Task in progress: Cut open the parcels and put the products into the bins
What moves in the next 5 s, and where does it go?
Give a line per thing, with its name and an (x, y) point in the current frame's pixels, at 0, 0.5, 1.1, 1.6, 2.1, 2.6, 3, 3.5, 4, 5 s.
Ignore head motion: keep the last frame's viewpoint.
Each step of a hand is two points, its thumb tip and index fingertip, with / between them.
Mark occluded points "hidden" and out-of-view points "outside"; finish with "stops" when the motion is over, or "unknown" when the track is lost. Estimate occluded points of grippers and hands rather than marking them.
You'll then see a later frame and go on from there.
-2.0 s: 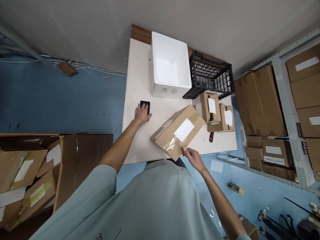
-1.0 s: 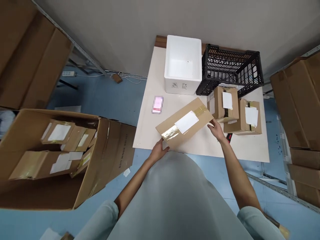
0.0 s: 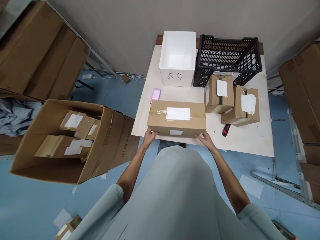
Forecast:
long taped cardboard parcel: (177, 119) (178, 117) (177, 121) (178, 119) (175, 119) (177, 120) (177, 116) (177, 120) (177, 118) (189, 113)
left hand: (158, 132)/(158, 127) (158, 124)/(158, 125) (159, 140)/(159, 135) (153, 122)/(153, 119) (148, 121)/(151, 123) (160, 136)/(158, 132) (155, 122)/(156, 124) (156, 122)/(158, 127) (158, 136)/(158, 133) (165, 111)/(166, 111)
right hand: (195, 134)/(195, 129) (197, 122)/(196, 122) (196, 138)/(194, 136) (203, 120)/(203, 120) (205, 119)/(201, 122) (192, 134)/(195, 128) (199, 122)/(197, 122) (200, 123)/(196, 126) (196, 134)/(196, 132) (216, 115)/(216, 122)

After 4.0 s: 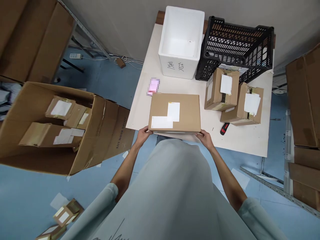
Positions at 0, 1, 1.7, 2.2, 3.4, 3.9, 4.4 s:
long taped cardboard parcel: (175, 114) (189, 110) (176, 112) (144, 103) (164, 112) (168, 111) (168, 111)
small cardboard box with green-marked tape: (222, 89) (222, 89) (222, 89) (222, 89) (222, 89) (223, 88) (209, 90)
small cardboard box with overlapping white labels: (247, 105) (247, 105) (247, 105) (247, 105) (247, 105) (244, 104) (239, 95)
left hand: (154, 131)/(154, 128) (163, 108)/(164, 107) (151, 107)/(150, 108) unknown
right hand: (194, 133)/(194, 130) (217, 115)/(216, 121) (201, 110)/(203, 118) (143, 95)/(156, 104) (202, 116)/(201, 119) (247, 118)/(252, 117) (244, 108)/(240, 106)

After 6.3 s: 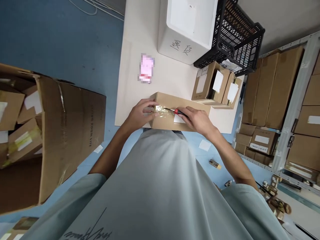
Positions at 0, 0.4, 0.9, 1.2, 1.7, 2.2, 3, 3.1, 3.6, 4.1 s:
red and black utility knife: (178, 112) (167, 113) (167, 112) (167, 113) (181, 117) (199, 119) (185, 117) (187, 117) (212, 120) (207, 118)
left hand: (160, 114)/(159, 106) (158, 115)/(159, 105) (158, 115)/(160, 106) (158, 115)/(160, 106) (159, 115)/(159, 106) (160, 113)/(158, 104) (162, 114)/(157, 105) (162, 114)/(158, 105) (163, 112)/(156, 105) (167, 110)/(162, 99)
right hand: (179, 114)/(176, 109) (169, 116)/(169, 110) (173, 116)/(171, 110) (175, 117)/(170, 110) (189, 120)/(183, 115) (203, 123)/(200, 116) (195, 120)/(186, 113) (197, 121)/(189, 114) (217, 122)/(212, 119) (212, 119)/(206, 117)

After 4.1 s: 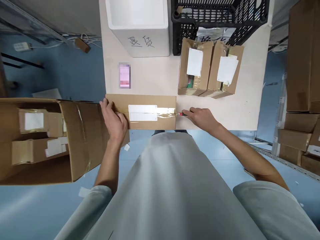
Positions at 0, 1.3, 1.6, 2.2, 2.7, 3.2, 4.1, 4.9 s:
long taped cardboard parcel: (142, 112) (136, 111) (153, 114) (136, 118) (136, 119) (135, 118) (137, 118) (131, 104)
red and black utility knife: (182, 114) (178, 115) (188, 112) (146, 134) (125, 133) (123, 128) (124, 136) (174, 115)
left hand: (120, 112)/(113, 102) (108, 114)/(105, 97) (127, 119)/(130, 105) (120, 110)/(125, 101) (121, 111)/(125, 103) (121, 112)/(124, 104) (117, 110)/(122, 102) (111, 96)/(104, 82)
right hand: (189, 114)/(185, 113) (174, 113)/(177, 114) (181, 114)/(188, 112) (136, 133)/(149, 124) (120, 137)/(128, 127) (120, 134)/(128, 123) (126, 150)/(132, 141) (168, 115)/(175, 114)

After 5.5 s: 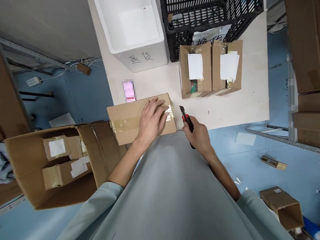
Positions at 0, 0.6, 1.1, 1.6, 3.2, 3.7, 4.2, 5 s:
long taped cardboard parcel: (142, 119) (140, 121) (137, 121) (141, 121) (146, 124) (158, 122) (176, 113) (156, 120)
red and black utility knife: (186, 120) (179, 121) (175, 113) (179, 123) hidden (194, 115) (210, 115) (149, 123)
left hand: (169, 112)/(170, 108) (169, 115)/(171, 110) (168, 116)/(171, 110) (168, 117)/(174, 112) (128, 122)/(109, 111) (121, 125)/(116, 113) unknown
right hand: (185, 123)/(183, 119) (178, 124)/(175, 122) (174, 120)/(178, 115) (180, 133)/(185, 123) unknown

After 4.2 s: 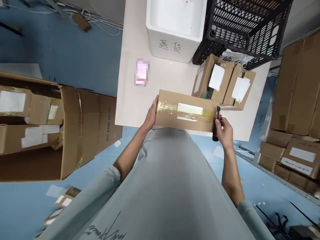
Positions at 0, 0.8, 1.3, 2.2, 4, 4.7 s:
long taped cardboard parcel: (186, 112) (173, 111) (174, 113) (183, 113) (182, 115) (175, 116)
red and black utility knife: (217, 123) (164, 112) (171, 115) (219, 120) (212, 122) (157, 127)
right hand: (216, 120)/(215, 119) (168, 115)/(169, 112) (177, 118)/(173, 114) (225, 122)/(219, 120) (209, 123)/(210, 119) (153, 131)/(157, 121)

